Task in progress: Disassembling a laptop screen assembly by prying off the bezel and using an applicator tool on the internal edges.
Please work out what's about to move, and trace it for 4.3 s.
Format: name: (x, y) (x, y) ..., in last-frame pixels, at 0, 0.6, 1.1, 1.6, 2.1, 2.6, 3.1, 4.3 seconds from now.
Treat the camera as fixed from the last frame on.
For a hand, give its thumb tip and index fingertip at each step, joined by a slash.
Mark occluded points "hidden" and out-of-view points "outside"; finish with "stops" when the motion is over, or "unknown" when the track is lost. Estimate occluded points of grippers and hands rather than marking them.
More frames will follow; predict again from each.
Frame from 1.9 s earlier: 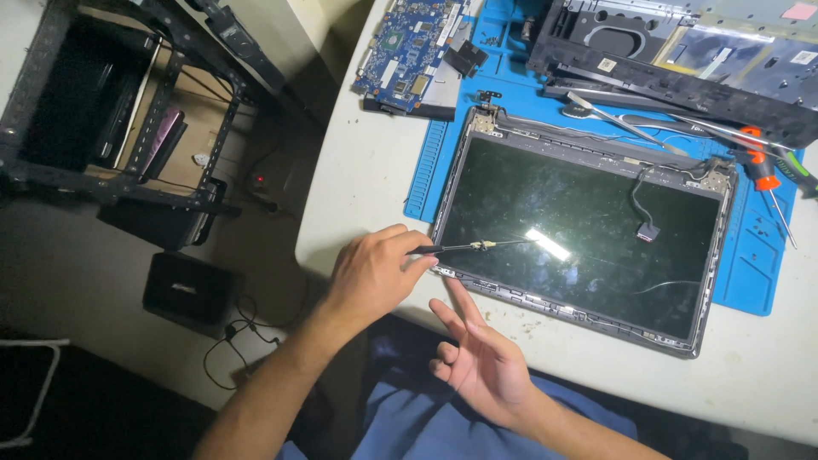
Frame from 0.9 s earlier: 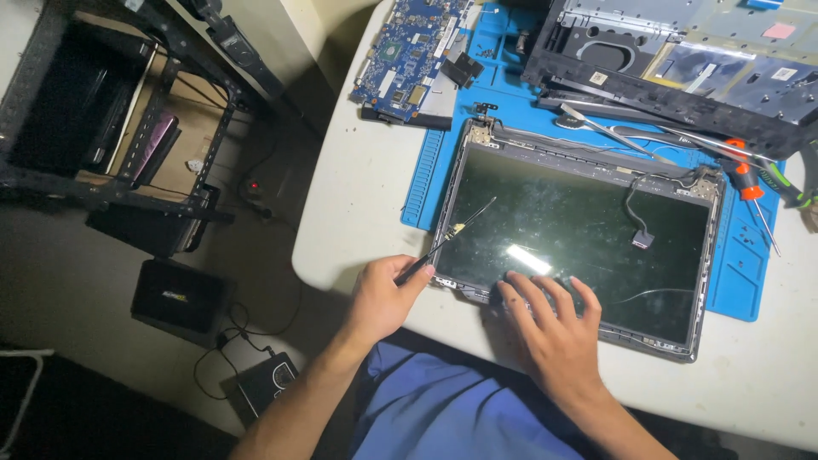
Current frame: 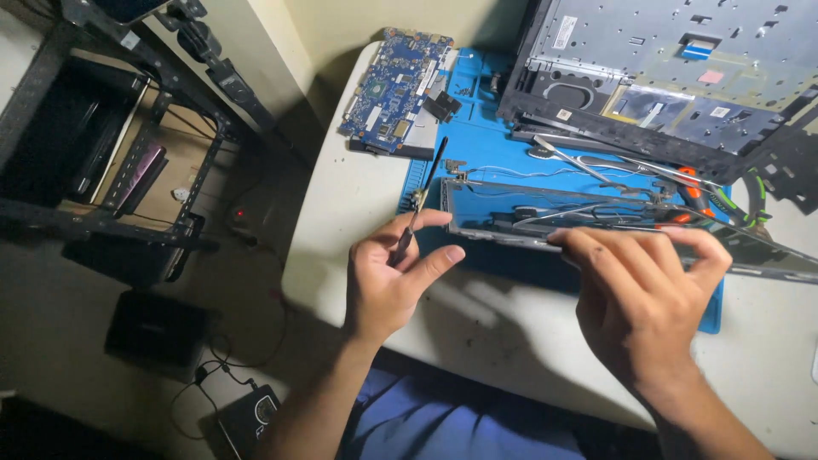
laptop screen assembly: (607, 225) (599, 171) (596, 168) (594, 166) (597, 162) (597, 167) (589, 184) (589, 187)
thin black screwdriver with yellow tape: (414, 217) (433, 125) (471, 114) (498, 113) (511, 105) (512, 114) (500, 150) (496, 143)
left hand: (455, 249)/(446, 227) (477, 166)/(462, 143) (502, 153)/(479, 128) (502, 142)/(490, 126) (495, 128)/(495, 118) (493, 145)/(490, 127) (494, 174)/(486, 163) (490, 181)/(494, 164)
right hand: (592, 242)/(556, 243) (614, 143)/(585, 148) (615, 134)/(593, 142) (618, 136)/(593, 143) (619, 124)/(590, 132) (615, 129)/(591, 141) (597, 168)/(583, 171) (591, 168)/(576, 172)

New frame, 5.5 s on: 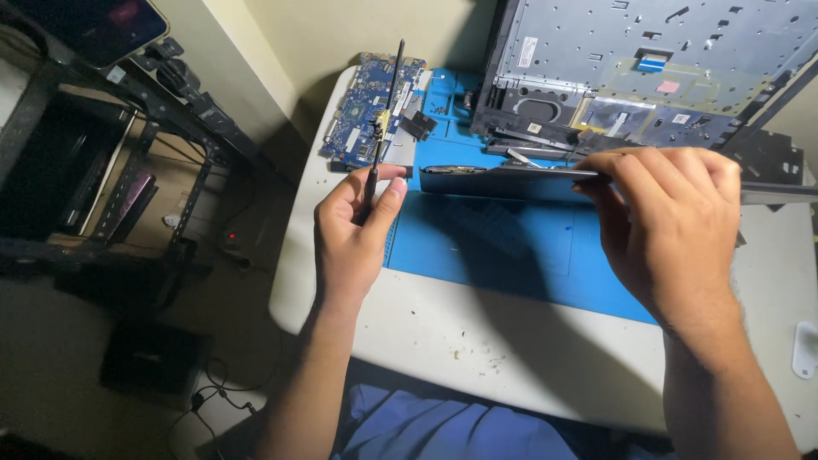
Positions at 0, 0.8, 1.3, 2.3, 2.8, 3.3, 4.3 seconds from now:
laptop screen assembly: (582, 185) (580, 196) (554, 263) (527, 257) stops
thin black screwdriver with yellow tape: (378, 147) (455, 160) (404, 259) (395, 261) (391, 253) (391, 246) (510, 289)
left hand: (400, 184)/(406, 177) (459, 194)/(456, 179) (425, 293)/(409, 280) (396, 291)/(375, 299) (394, 286)/(373, 296) (395, 283)/(376, 290) (497, 292)/(482, 280)
right hand: (587, 165)/(583, 171) (583, 181)/(582, 186) (543, 308)/(529, 287) (489, 319)/(487, 295) (465, 307)/(463, 290) (434, 298)/(428, 293) (640, 341)/(654, 316)

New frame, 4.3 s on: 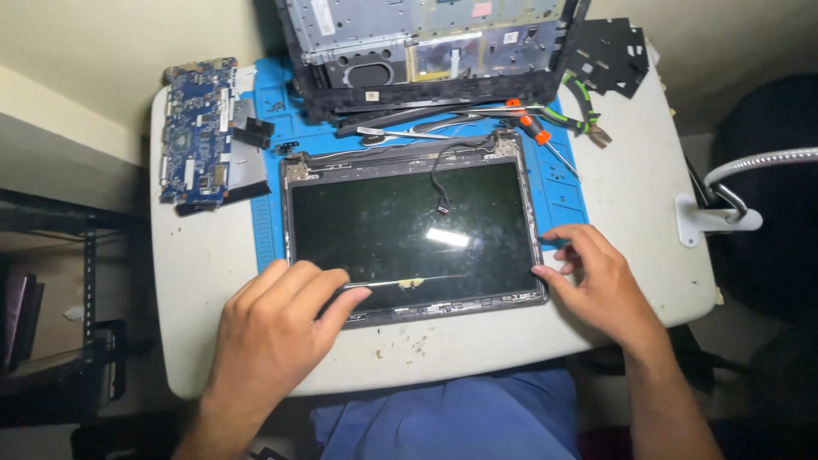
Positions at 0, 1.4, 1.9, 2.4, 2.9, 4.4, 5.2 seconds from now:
thin black screwdriver with yellow tape: (377, 284) hidden hidden hidden hidden (435, 256) (241, 302)
left hand: (363, 293)/(344, 286) (589, 334)/(555, 321) (570, 306)/(554, 298) (559, 292)/(554, 285) (550, 280)/(551, 286) (416, 268)/(390, 270) (224, 329)/(223, 327)
right hand: (539, 270)/(544, 241) (562, 278)/(551, 253) (550, 285)/(552, 248) (552, 283)/(552, 255) (551, 280)/(549, 260) (575, 260)/(567, 258) (577, 196)/(569, 195)

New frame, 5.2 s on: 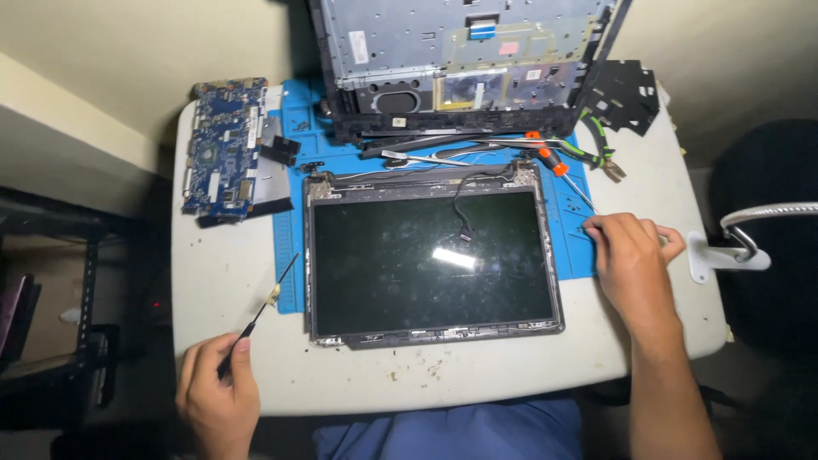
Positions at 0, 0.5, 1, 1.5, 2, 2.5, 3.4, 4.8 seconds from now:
thin black screwdriver with yellow tape: (258, 316) (242, 312) (247, 307) (246, 314) stops
left hand: (239, 341)/(237, 340) (234, 342)/(231, 341) (263, 326)/(242, 327) (301, 338)/(308, 330) (297, 350)/(313, 341) (305, 350)/(313, 347) (326, 352)/(321, 350) (358, 280)/(350, 267)
right hand: (593, 231)/(586, 230) (552, 260)/(564, 267) (509, 326)/(534, 321) (499, 329)/(518, 334) (498, 334)/(518, 342) (504, 317)/(529, 320) (496, 315)/(514, 310) (472, 233)/(470, 218)

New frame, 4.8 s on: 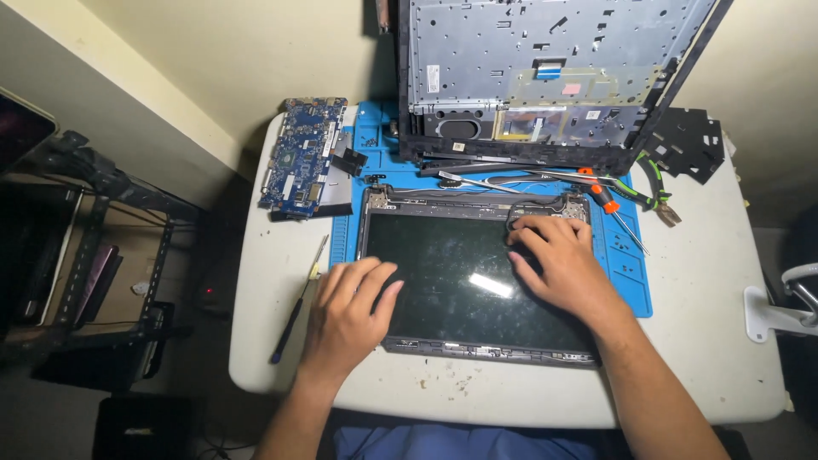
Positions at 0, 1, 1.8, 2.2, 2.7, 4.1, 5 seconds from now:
white and black toothbrush: (514, 180) (514, 180) (502, 178) (476, 172) (342, 234) (521, 272) (545, 244)
left hand: (402, 283)/(396, 269) (458, 192)/(448, 179) (443, 185)/(445, 185) (411, 165)/(417, 155) (356, 208)/(380, 207) (503, 293)/(534, 267) (525, 249)/(555, 243)
right hand: (512, 256)/(511, 242) (557, 232)/(557, 229) (554, 232)/(557, 230) (553, 234)/(554, 229) (552, 231)/(551, 239) (615, 200)/(605, 215) (613, 208)/(605, 221)

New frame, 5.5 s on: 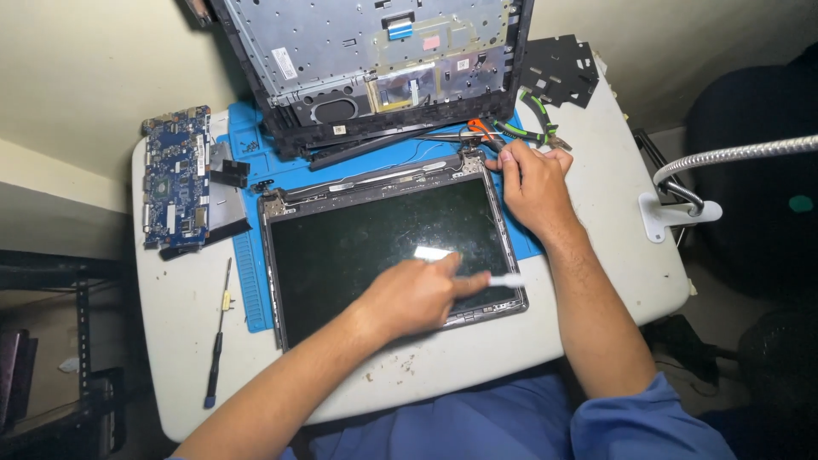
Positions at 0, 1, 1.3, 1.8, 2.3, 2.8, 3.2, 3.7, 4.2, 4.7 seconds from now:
laptop screen assembly: (386, 256) (386, 256) (386, 256) (386, 256) (386, 256) (386, 256) (386, 256) (385, 261) (355, 194) (360, 147)
white and black toothbrush: (454, 286) (371, 314) (325, 314) (331, 368) (237, 392) (264, 403) (224, 399) (217, 388) (191, 377) (214, 223)
left hand: (450, 289)/(488, 283) (357, 327)/(396, 309) (308, 338)/(354, 306) (313, 385)/(351, 351) (232, 408)/(248, 369) (260, 412)/(279, 375) (218, 415)/(237, 374) (216, 400)/(213, 369) (193, 389)/(186, 366) (208, 240)/(208, 220)
right hand: (502, 153)/(501, 169) (471, 173)/(474, 175) (453, 188)/(465, 182) (413, 238)/(446, 180) (414, 255)/(425, 209) (416, 254)/(425, 209) (413, 261)/(421, 213) (394, 323)/(372, 310) (372, 181)/(376, 192) (356, 86)/(393, 102)

